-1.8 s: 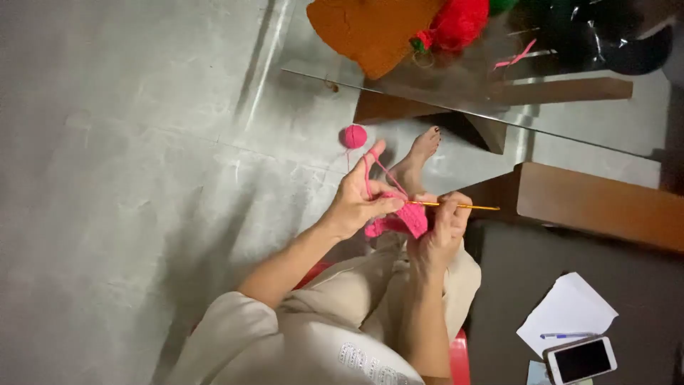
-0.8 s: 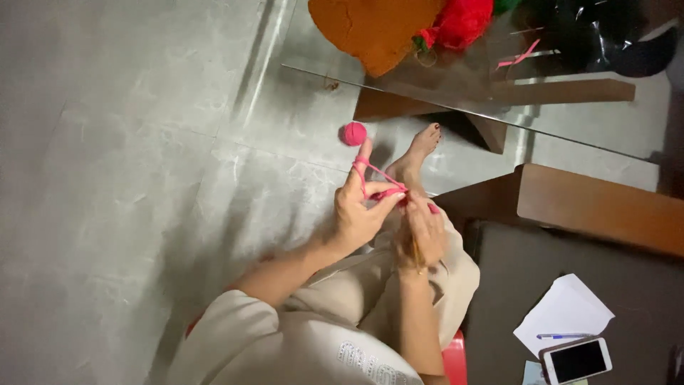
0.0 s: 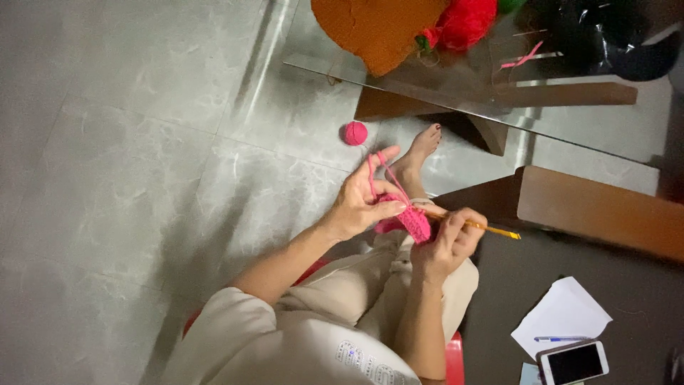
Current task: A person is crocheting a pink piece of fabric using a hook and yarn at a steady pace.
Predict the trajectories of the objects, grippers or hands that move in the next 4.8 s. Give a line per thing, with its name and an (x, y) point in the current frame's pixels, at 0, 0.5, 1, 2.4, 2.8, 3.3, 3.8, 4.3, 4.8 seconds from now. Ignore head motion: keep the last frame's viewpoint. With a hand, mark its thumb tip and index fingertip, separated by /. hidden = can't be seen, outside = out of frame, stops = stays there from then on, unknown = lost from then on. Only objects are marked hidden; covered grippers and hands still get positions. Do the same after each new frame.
gold crochet hook: (470, 224) (447, 214) (448, 227) (465, 222) (445, 224) (448, 222) (457, 225) (472, 245) (471, 238)
left hand: (405, 210)/(395, 151) (419, 222)/(412, 162) (423, 218)/(412, 170) (418, 213)/(420, 190) (425, 223)/(419, 162) (424, 213)/(412, 166) (418, 212)/(408, 160) (420, 212)/(420, 182) (417, 222)/(414, 176)
right hand: (458, 214)/(452, 220) (439, 204)/(438, 207) (440, 217)/(446, 213) (458, 215)/(456, 220) (434, 211)/(436, 213) (439, 216)/(443, 211) (459, 223)/(455, 216) (466, 239)/(462, 233) (465, 227)/(462, 231)

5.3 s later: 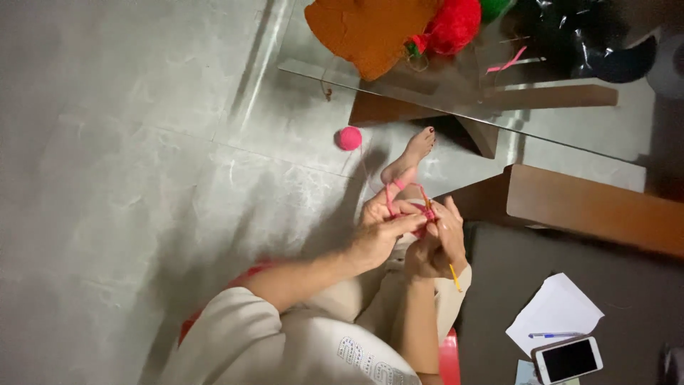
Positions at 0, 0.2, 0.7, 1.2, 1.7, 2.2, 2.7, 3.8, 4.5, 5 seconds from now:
gold crochet hook: (439, 237) (451, 231) (456, 230) (467, 242) (478, 247) (477, 253) (478, 240) (480, 231) (477, 228) (473, 229)
pink crocheted fabric piece: (419, 217) (422, 225) (420, 225) (414, 218) (413, 223) (411, 223) (397, 218) (401, 218) stops
left hand: (425, 218)/(416, 176) (426, 219)/(413, 173) (424, 222)/(399, 157) (416, 214)/(396, 155) (415, 219)/(401, 169) (411, 221)/(405, 179) (411, 214)/(418, 187) (416, 216)/(420, 177) (421, 217)/(422, 209) (416, 214)/(415, 209)
right hand: (429, 223)/(432, 219) (445, 226)/(446, 221) (447, 223)/(446, 218) (463, 237)/(460, 229) (474, 241)/(469, 236) (474, 248)/(469, 242) (473, 232)/(469, 232) (475, 222)/(470, 225) (474, 221)/(469, 227) (466, 219)/(463, 223)

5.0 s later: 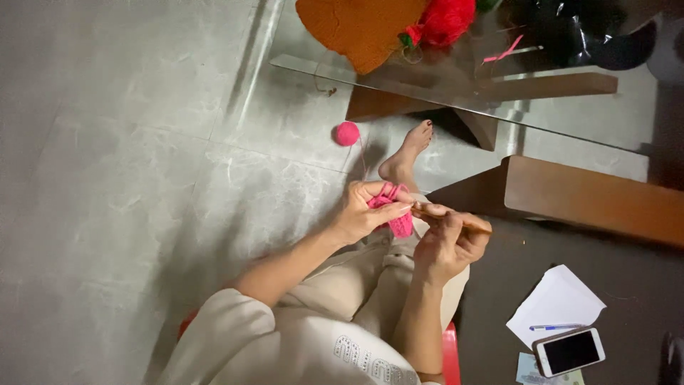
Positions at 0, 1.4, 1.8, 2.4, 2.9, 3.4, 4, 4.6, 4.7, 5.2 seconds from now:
gold crochet hook: (466, 224) (443, 222) (442, 222) (443, 214) (449, 215) (455, 220) (437, 239) (453, 242) (457, 242) (461, 232)
pink crocheted fabric piece: (397, 217) (401, 220) (412, 223) (411, 226) (409, 230) (403, 229) (409, 220) (410, 226) stops
left hand: (408, 209)/(407, 205) (409, 214)/(402, 170) (419, 221)/(409, 174) (417, 228)/(409, 173) (396, 223)/(407, 187) (388, 219)/(401, 190) (392, 211)/(397, 187) (401, 216)/(404, 178) (401, 213)/(402, 181) (393, 211)/(402, 200)
right hand: (459, 214)/(457, 218) (425, 204)/(431, 213) (438, 212)/(439, 214) (448, 205)/(443, 209) (455, 209)/(451, 213) (449, 214)/(449, 219) (423, 227)/(413, 234) (438, 232)/(438, 229) (447, 233)/(447, 232) (454, 224)/(454, 228)

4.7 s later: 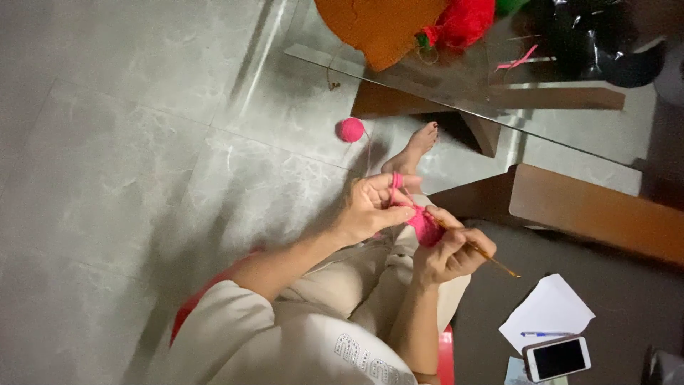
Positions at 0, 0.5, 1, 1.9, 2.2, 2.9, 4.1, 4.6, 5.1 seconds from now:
gold crochet hook: (471, 245) (475, 235) (451, 224) (466, 226) (463, 231) (455, 239) (485, 254) (482, 237) (464, 241)
left hand: (415, 213)/(418, 180) (409, 210)/(420, 199) (418, 216)/(428, 197) (444, 233)/(419, 150) (447, 229)/(413, 151) (438, 221)/(440, 189) (427, 228)/(421, 168) (431, 232)/(433, 214) (435, 237)/(435, 182)
right hand: (462, 236)/(460, 234) (468, 227)/(467, 231) (435, 206)/(440, 221) (471, 220)/(465, 223) (466, 227)/(463, 229) (441, 225)/(449, 229) (484, 252)/(483, 246) (485, 237)/(481, 237) (461, 234)/(459, 237)

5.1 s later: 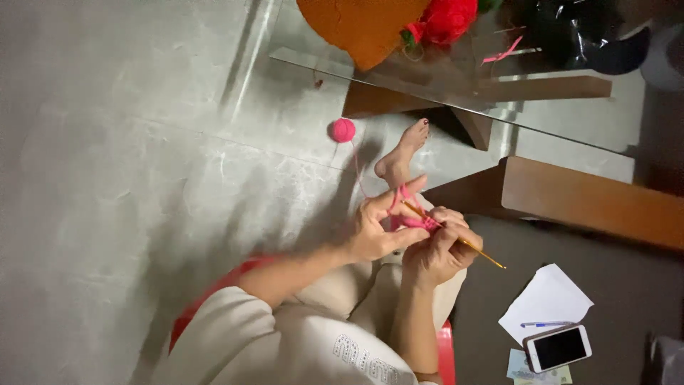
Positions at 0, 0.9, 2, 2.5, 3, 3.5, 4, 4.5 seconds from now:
gold crochet hook: (454, 235) (453, 235) (475, 246) (464, 225) (452, 239) (460, 229) (465, 232) (475, 242)
pink crocheted fabric piece: (419, 224) (414, 221) (394, 234) (424, 229) (428, 232) (425, 236) (424, 238) (419, 237)
left hand: (425, 233)/(422, 178) (415, 216)/(407, 156) (404, 227)/(423, 204) (418, 217)/(423, 187) (423, 238)/(419, 228) (393, 192)/(405, 204) (416, 237)/(424, 183) (413, 229)/(420, 190)
right hand: (451, 228)/(449, 232) (444, 233)/(451, 229) (482, 249)/(478, 245) (470, 223)/(468, 225) (447, 230)/(447, 218) (475, 234)/(470, 228) (478, 235)/(469, 228) (469, 236)/(466, 243)

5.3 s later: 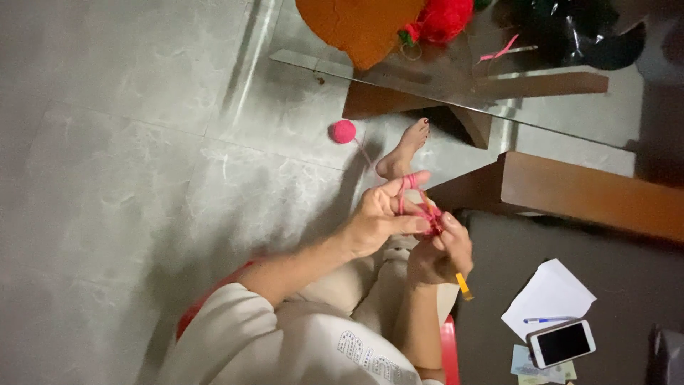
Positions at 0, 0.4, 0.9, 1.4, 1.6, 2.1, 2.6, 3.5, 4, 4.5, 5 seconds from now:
gold crochet hook: (445, 243) (475, 247) (469, 231) (474, 230) (468, 228) (461, 240) (444, 243) (484, 247) (477, 232) (464, 235) (438, 241)
pink crocheted fabric piece: (427, 222) (423, 231) (420, 235) (440, 241) (430, 236) (429, 224) (430, 221) (413, 228) (412, 237) (432, 233) (412, 221)
left hand: (431, 226)/(429, 178) (416, 220)/(420, 177) (410, 220)/(426, 192) (398, 228)/(375, 224) (402, 227)/(407, 206) (443, 233)/(426, 164) (428, 230)/(416, 170) (424, 228)/(433, 175) (416, 230)/(440, 192) (434, 238)/(433, 178) (429, 228)/(424, 168)
right hand: (448, 240)/(439, 231) (470, 244)/(464, 242) (472, 234)/(470, 234) (497, 233)/(488, 230) (481, 227)/(474, 225) (459, 239)/(456, 231) (432, 240)/(440, 240) (485, 248)/(483, 242) (483, 231)/(475, 229) (463, 235)/(457, 230) (422, 231)/(429, 234)

